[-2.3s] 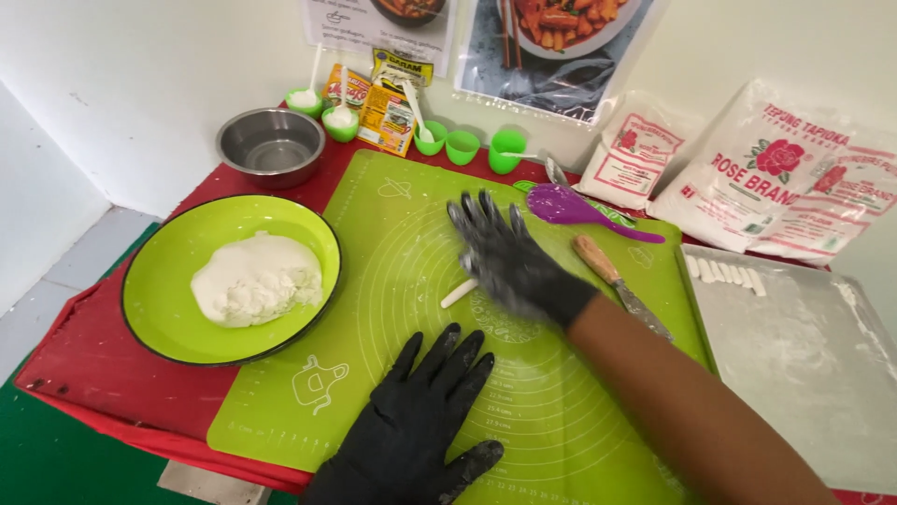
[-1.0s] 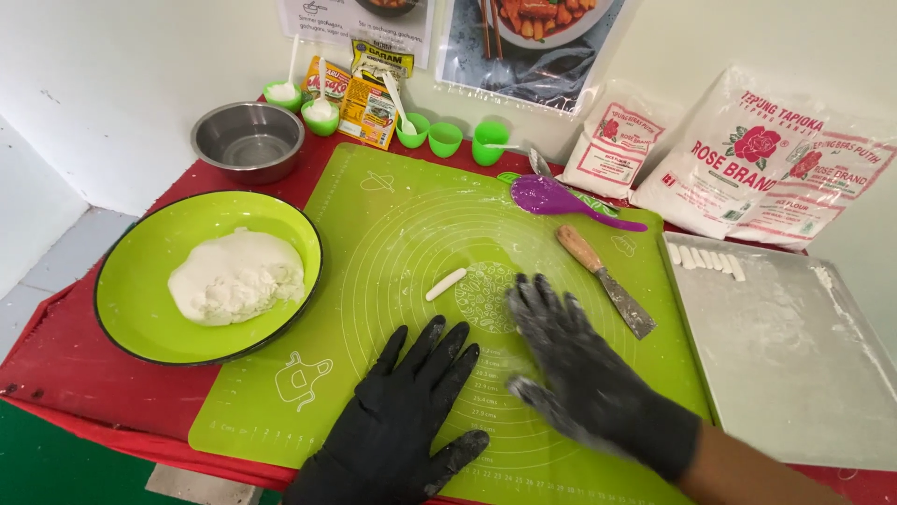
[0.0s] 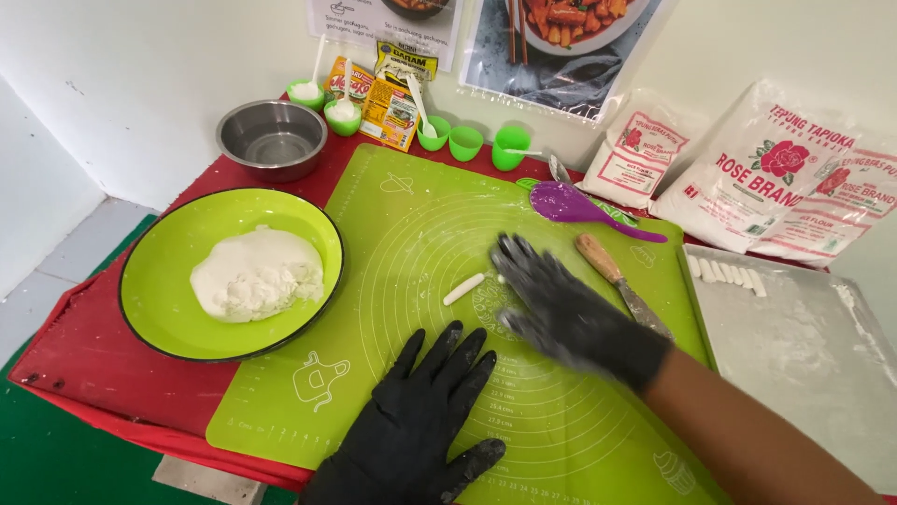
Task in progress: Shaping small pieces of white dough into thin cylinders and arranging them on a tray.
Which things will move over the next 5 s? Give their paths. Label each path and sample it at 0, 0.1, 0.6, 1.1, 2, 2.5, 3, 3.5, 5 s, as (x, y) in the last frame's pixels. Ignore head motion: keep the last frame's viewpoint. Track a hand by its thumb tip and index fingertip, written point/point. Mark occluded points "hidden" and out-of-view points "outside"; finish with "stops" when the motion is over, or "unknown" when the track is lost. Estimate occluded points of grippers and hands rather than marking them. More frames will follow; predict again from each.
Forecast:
white dough cylinder: hidden (513, 296) (543, 333) (492, 262) (491, 254) stops
right hand: (501, 315)/(492, 249) (519, 364)/(516, 285) (529, 389)/(532, 300) (446, 189)/(441, 144) (572, 415)/(558, 355) (490, 317)/(491, 243) (490, 185)/(470, 137) (449, 230)/(440, 179) (530, 331)/(533, 325)

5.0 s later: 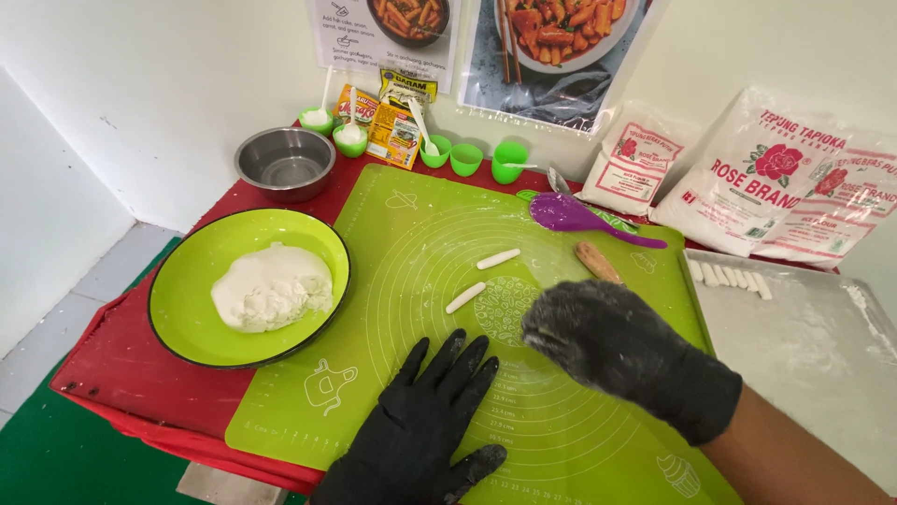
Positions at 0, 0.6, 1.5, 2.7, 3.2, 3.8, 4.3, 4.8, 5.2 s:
left hand: (502, 451)/(497, 366) (499, 468)/(509, 397) (498, 468)/(509, 394) (152, 191)/(193, 169) (164, 198)/(199, 201) (187, 237)/(186, 224) (202, 239)/(204, 237) (203, 255)/(205, 249) (198, 248)/(205, 240)
right hand: (524, 335)/(527, 329) (410, 306)/(392, 247) (421, 188)/(389, 125) (287, 307)/(295, 279) (297, 293)/(290, 296) (302, 293)/(301, 277) (298, 301)/(304, 295) (292, 296)/(296, 287) (284, 299)/(287, 281)

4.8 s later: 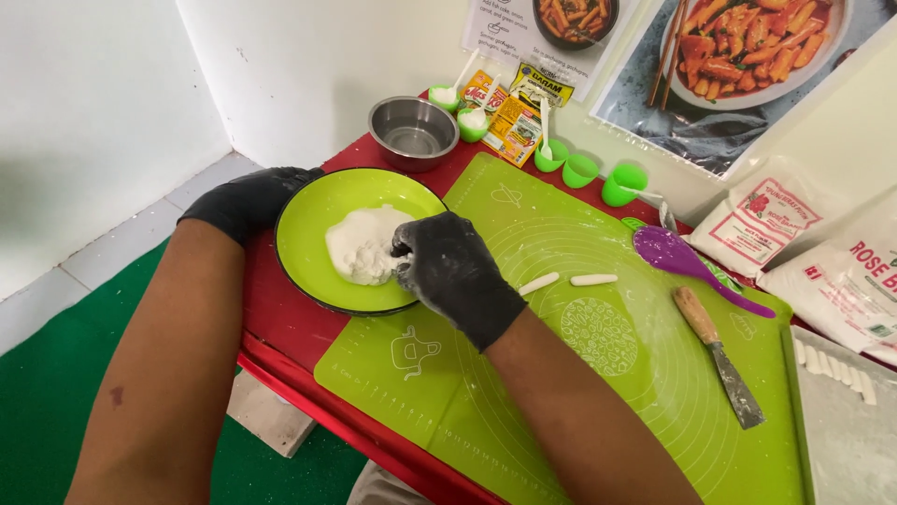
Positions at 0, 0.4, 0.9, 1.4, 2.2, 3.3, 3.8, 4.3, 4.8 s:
left hand: (327, 198)/(323, 193) (323, 190)/(324, 184) (328, 174)/(328, 182) (340, 176)/(326, 177) (341, 171)/(322, 174) stops
right hand: (397, 259)/(401, 251) (397, 260)/(403, 244) (408, 264)/(418, 258) (420, 266)/(427, 262) (412, 267)/(417, 262) (411, 272)/(415, 264) (411, 279)/(410, 264) (402, 275)/(409, 259) (392, 270)/(405, 248)

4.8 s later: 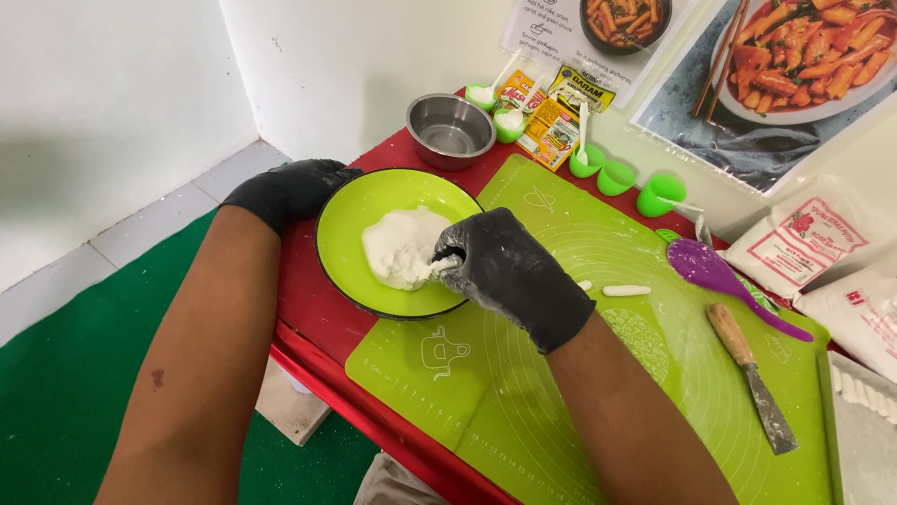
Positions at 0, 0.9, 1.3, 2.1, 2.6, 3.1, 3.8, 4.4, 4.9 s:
small white dough piece: (443, 265) (437, 273) hidden hidden (503, 214) (637, 261) (713, 360) (732, 392) hidden
left hand: (373, 165)/(355, 169) (435, 255)/(442, 218) (440, 261)/(440, 231) (439, 259)/(440, 225) (442, 238)/(444, 206) (638, 267)/(642, 235) (705, 375)/(711, 366) (712, 402)/(721, 404) (703, 400)/(699, 403)
right hand: (428, 269)/(442, 248) (435, 269)/(457, 245) (449, 258)/(459, 265) (456, 255)/(449, 250) (484, 224)/(481, 197) (632, 289)/(638, 239) (708, 394)/(753, 345) (729, 407)/(738, 385) (705, 417)/(707, 386)

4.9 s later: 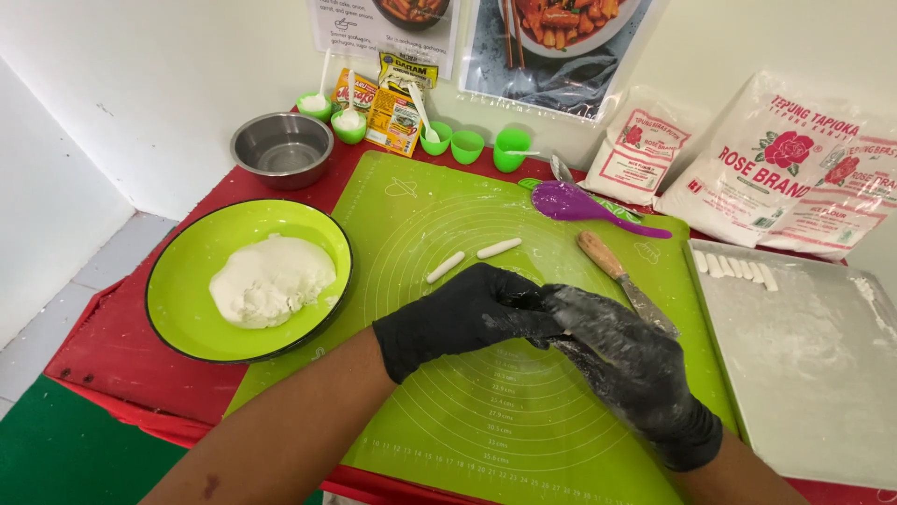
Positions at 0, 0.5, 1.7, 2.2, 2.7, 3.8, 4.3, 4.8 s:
small white dough piece: hidden hidden hidden (589, 314) hidden (561, 321) (560, 307) hidden
left hand: (553, 327)/(556, 330) (554, 330)/(555, 330) (480, 204)/(500, 181) (459, 193)/(477, 163) (567, 333)/(596, 316) (561, 338)/(570, 322) (560, 326)/(577, 308) (559, 329)/(581, 305)
right hand: (562, 341)/(554, 314) (551, 344)/(555, 312) (573, 314)/(559, 297) (577, 314)/(561, 299) (581, 337)/(560, 294) (548, 331)/(556, 299) (571, 328)/(558, 292) (563, 324)/(556, 303)

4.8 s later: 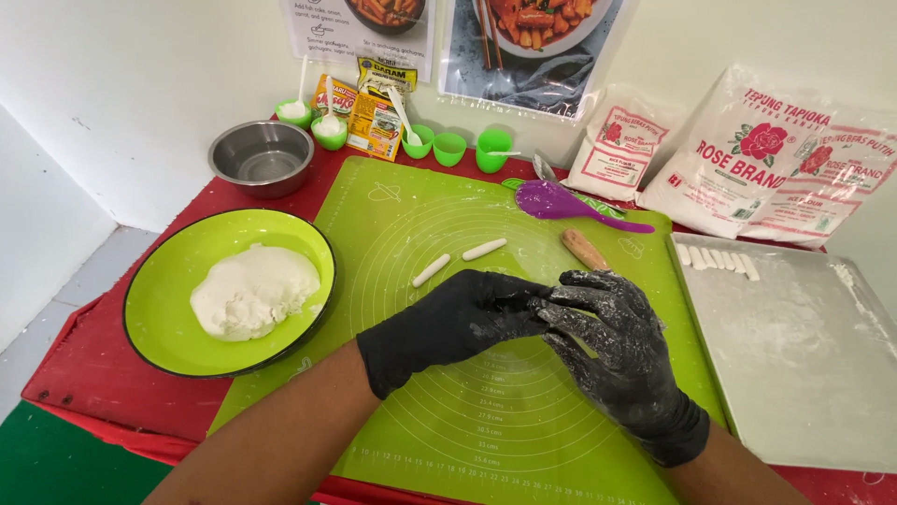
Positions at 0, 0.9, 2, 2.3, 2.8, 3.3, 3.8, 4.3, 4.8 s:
small white dough piece: hidden hidden (560, 343) (563, 332) (567, 313) (572, 296) (569, 305) (584, 321) (566, 344)
left hand: (542, 329)/(563, 304) (543, 333)/(553, 313) (554, 355)/(557, 337) (546, 344)/(546, 321) (550, 340)/(558, 324) (538, 302)/(542, 287) (524, 273)/(526, 260) (514, 252)/(517, 246) (513, 253)/(514, 246)
right hand: (546, 324)/(539, 303) (543, 338)/(542, 313) (547, 354)/(547, 319) (550, 341)/(539, 309) (543, 345)/(537, 308) (559, 307)/(556, 278) (557, 314)/(546, 291) (575, 301)/(562, 322) (541, 350)/(538, 308)

